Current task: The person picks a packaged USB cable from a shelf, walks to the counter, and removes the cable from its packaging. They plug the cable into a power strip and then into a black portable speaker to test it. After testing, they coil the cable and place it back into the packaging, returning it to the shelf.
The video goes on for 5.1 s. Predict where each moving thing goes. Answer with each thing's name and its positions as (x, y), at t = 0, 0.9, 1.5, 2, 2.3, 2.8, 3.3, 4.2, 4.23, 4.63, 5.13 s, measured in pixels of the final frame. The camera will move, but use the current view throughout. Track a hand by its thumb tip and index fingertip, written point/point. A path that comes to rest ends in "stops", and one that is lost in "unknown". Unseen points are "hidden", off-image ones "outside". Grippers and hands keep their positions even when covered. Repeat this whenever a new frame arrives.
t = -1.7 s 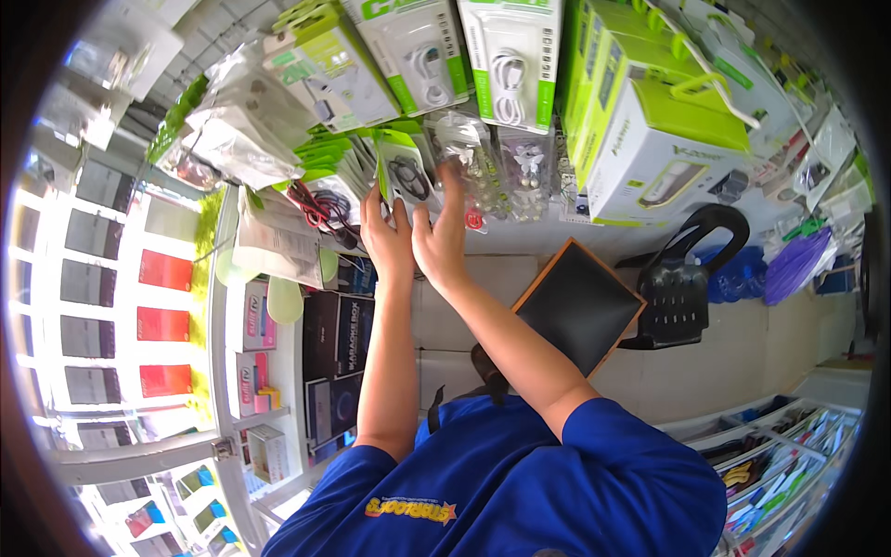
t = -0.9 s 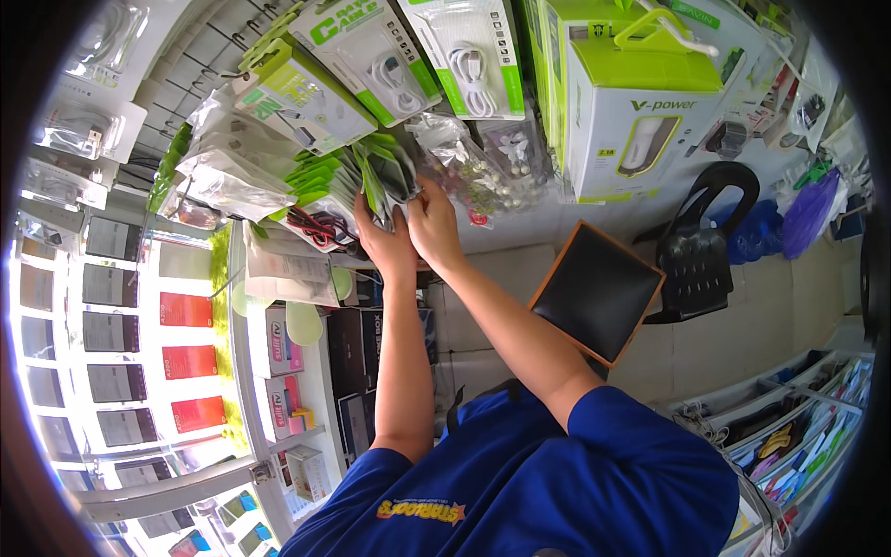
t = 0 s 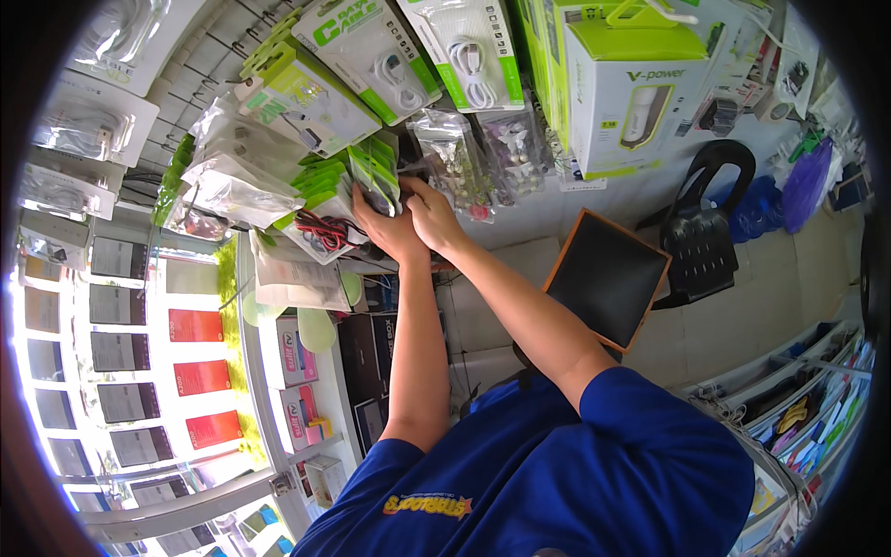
bunch of clear bags of earphones and colored cables: (452, 164) (452, 164) (452, 164) (452, 164) (452, 164) (455, 139) (443, 128) (465, 147) (468, 146) (474, 158) (494, 219)
bunch of green-and-white cable packets: (376, 174) (366, 165) (365, 172) (371, 171) (389, 193) stops
left hand: (405, 194)/(356, 185) (381, 187)/(339, 184) (385, 189)/(342, 184) (394, 186)/(347, 182) (444, 230)/(397, 216) (464, 148)/(411, 131) (455, 140)/(398, 121) (452, 160)/(445, 143) (454, 158)/(448, 144) (472, 165)/(449, 157) (491, 221)/(470, 204)
right hand: (411, 199)/(396, 182) (401, 166)/(414, 158) (427, 151)/(419, 152) (417, 174)/(417, 174) (476, 229)/(481, 223) (456, 168)/(467, 135) (455, 168)/(447, 155) (439, 155)/(453, 130) (441, 152)/(453, 130) (452, 144)/(460, 130) (454, 156)/(458, 150)

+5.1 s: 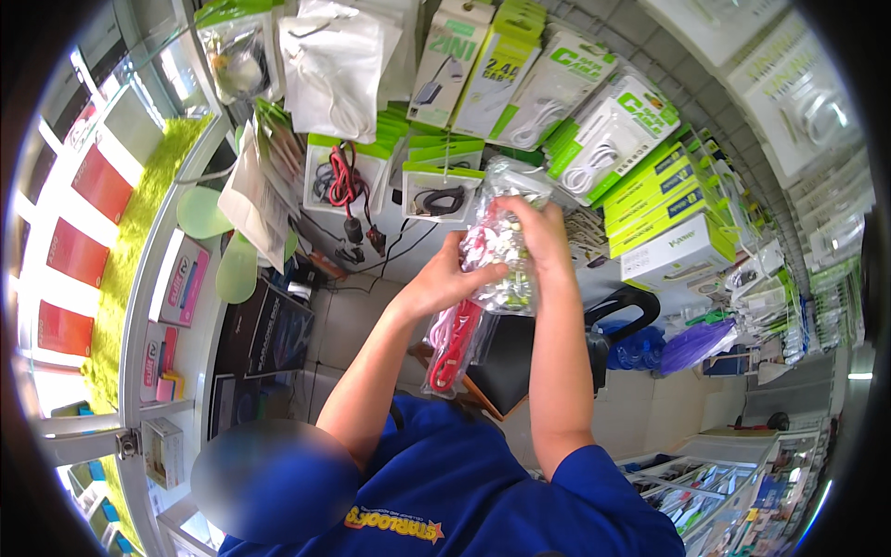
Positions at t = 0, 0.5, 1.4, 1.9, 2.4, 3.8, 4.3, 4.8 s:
bunch of clear bags of earphones and colored cables: (487, 265) (523, 279) (535, 355) (589, 406) (588, 369) (585, 351) stops
left hand: (503, 268)/(468, 240) (551, 287)/(504, 264) (536, 369)/(516, 356) (575, 394)/(562, 403) (567, 352)/(558, 340) (462, 185)/(454, 179) (472, 191)/(470, 186) (484, 203)/(480, 195)
right hand: (503, 199)/(501, 195) (549, 196)/(538, 197) (552, 296)/(536, 300) (603, 390)/(597, 387) (598, 383)/(593, 386) (528, 395)/(526, 393) (528, 444)/(525, 445) (524, 428)/(523, 430)

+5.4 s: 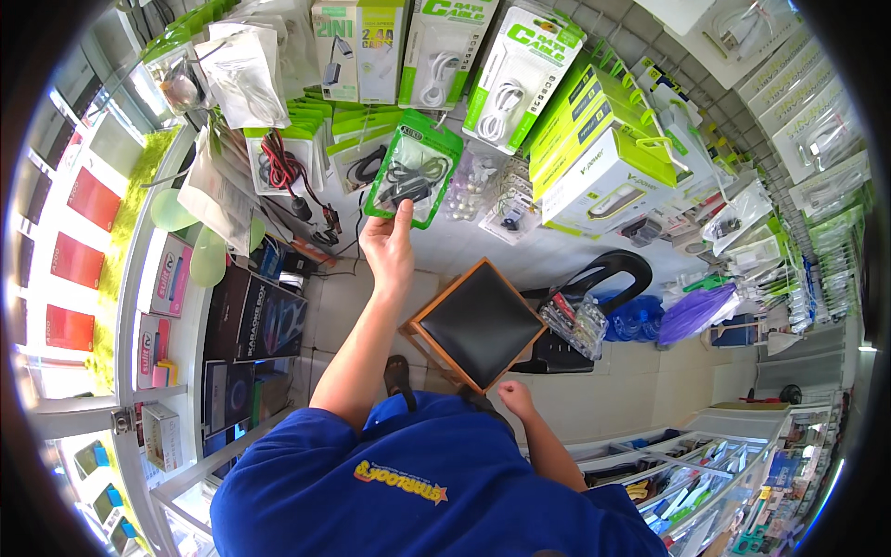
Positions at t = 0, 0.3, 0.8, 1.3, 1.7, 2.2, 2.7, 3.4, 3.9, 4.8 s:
green zip pouch with clear window: (414, 170) (422, 164) (414, 139) (537, 333) (621, 347) (703, 396) (754, 429) (755, 489) (742, 504) outside
black USB cable with adapter: (412, 181) (423, 174) (406, 158) hidden hidden hidden hidden hidden (738, 506) outside
left hand: (406, 201)/(404, 194) (409, 193)/(405, 185) (377, 182)/(390, 170) (508, 342)/(510, 371) (548, 364)/(552, 359) (625, 392)/(627, 390) (720, 393)/(719, 390) (739, 473)/(735, 473) (717, 503)/(714, 507) outside
right hand: (498, 389)/(500, 386) (497, 383)/(500, 380) (505, 371)/(508, 366) (521, 323)/(517, 315) (608, 338)/(606, 340) (688, 390)/(678, 389) (748, 416)/(738, 423) (740, 498)/(735, 494) (707, 497)/(717, 502) outside

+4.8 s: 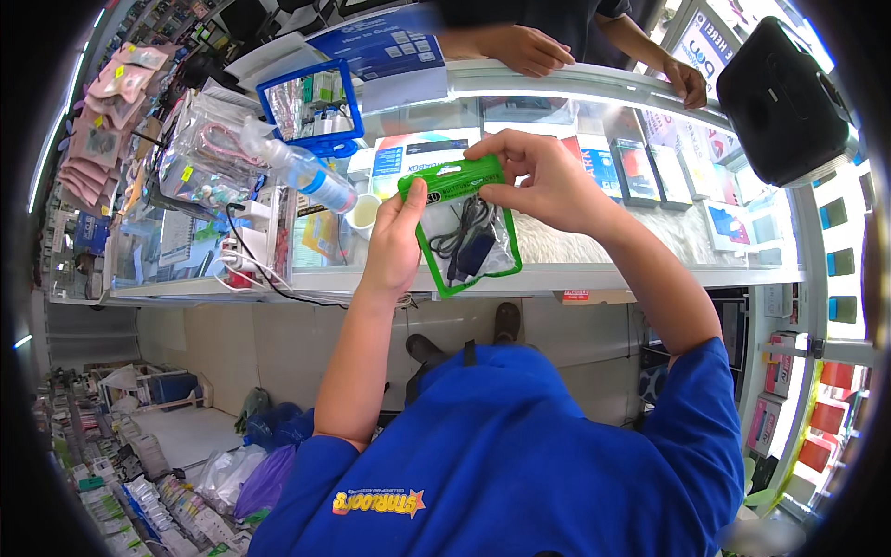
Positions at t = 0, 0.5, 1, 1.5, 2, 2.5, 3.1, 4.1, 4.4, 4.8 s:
green zip pouch with clear window: (464, 226) (478, 203) (478, 217) (481, 223) (485, 223) (483, 223) (493, 222) (495, 257) (497, 228) (450, 188)
black USB cable with adapter: (466, 240) (480, 213) (479, 229) (485, 234) (488, 237) (489, 236) (491, 237) (501, 268) (500, 243) (448, 196)
left hand: (413, 180)/(444, 176) (443, 189)/(454, 190) (452, 185)/(465, 187) (453, 190)/(465, 191) (459, 191)/(471, 187) (466, 192)/(477, 187) (469, 189)/(478, 186) (459, 206)/(453, 232) (451, 185)/(450, 195) (410, 192)/(412, 184)
right hand: (487, 195)/(466, 153) (494, 177)/(480, 139) (485, 185)/(478, 157) (489, 186)/(478, 162) (493, 184)/(481, 161) (492, 180)/(479, 163) (491, 182)/(483, 160) (494, 236)/(481, 223) (482, 206)/(495, 190) (481, 156)/(477, 173)

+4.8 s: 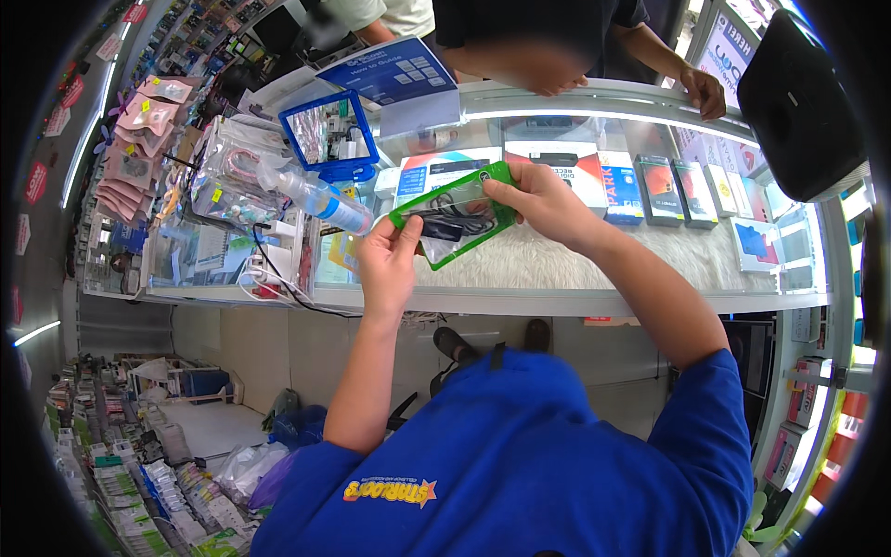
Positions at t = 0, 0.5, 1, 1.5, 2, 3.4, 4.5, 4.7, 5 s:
green zip pouch with clear window: (454, 214) (454, 217) (435, 224) (456, 252) (487, 251) stops
black USB cable with adapter: (454, 221) (447, 219) (498, 177) (523, 147) (490, 169) (467, 203) (471, 178) (481, 163) (491, 153)
left hand: (418, 217)/(422, 209) (406, 214)/(413, 239) (381, 227)/(395, 218) (414, 236)/(398, 218) (491, 216)/(479, 193) (474, 234)/(459, 213) (481, 211)/(465, 188) (483, 198)/(468, 174) (480, 193)/(464, 171)
right hand: (482, 184)/(482, 199) (481, 219)/(493, 225) (519, 167)/(510, 160) (545, 126)/(538, 119) (517, 156)/(508, 145) (490, 205)/(476, 182) (492, 186)/(478, 157) (507, 162)/(499, 143) (530, 146)/(525, 116)

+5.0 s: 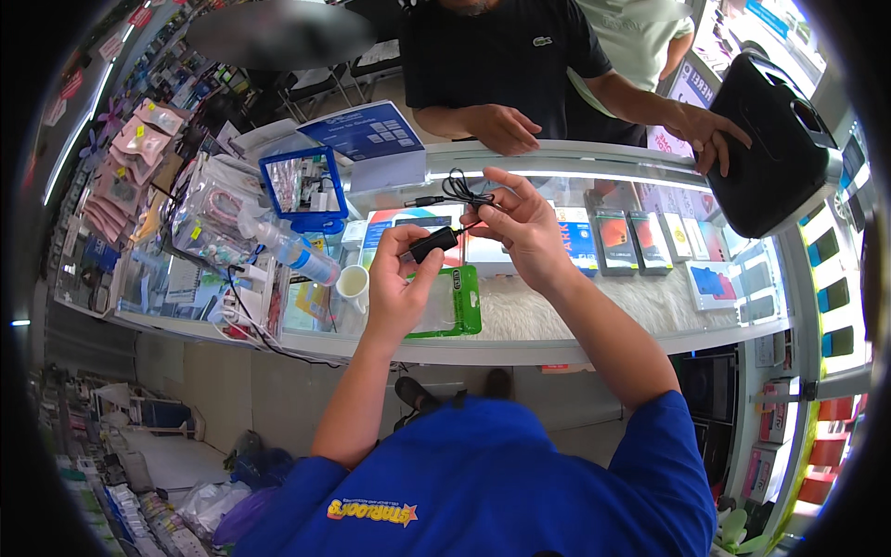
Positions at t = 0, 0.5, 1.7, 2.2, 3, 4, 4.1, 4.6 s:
green zip pouch with clear window: (445, 302) (445, 302) (445, 302) (445, 302) (445, 302) (345, 388) (268, 410) (174, 407)
black USB cable with adapter: (450, 216) (441, 218) (465, 267) (367, 297) (330, 337) (278, 399) (229, 408) (158, 422)
left hand: (438, 253)/(425, 232) (427, 216)/(432, 208) (479, 262)/(472, 275) (378, 313)/(371, 304) (339, 345)/(336, 337) (278, 396)/(291, 400) (222, 399)/(235, 402) (150, 417)/(158, 417)
right hand: (485, 210)/(483, 181) (471, 223)/(466, 213) (492, 273)/(490, 268) (388, 317)/(389, 314) (354, 352)/(347, 345) (320, 410)/(311, 397) (246, 426)/(242, 415) (151, 403)/(150, 404)

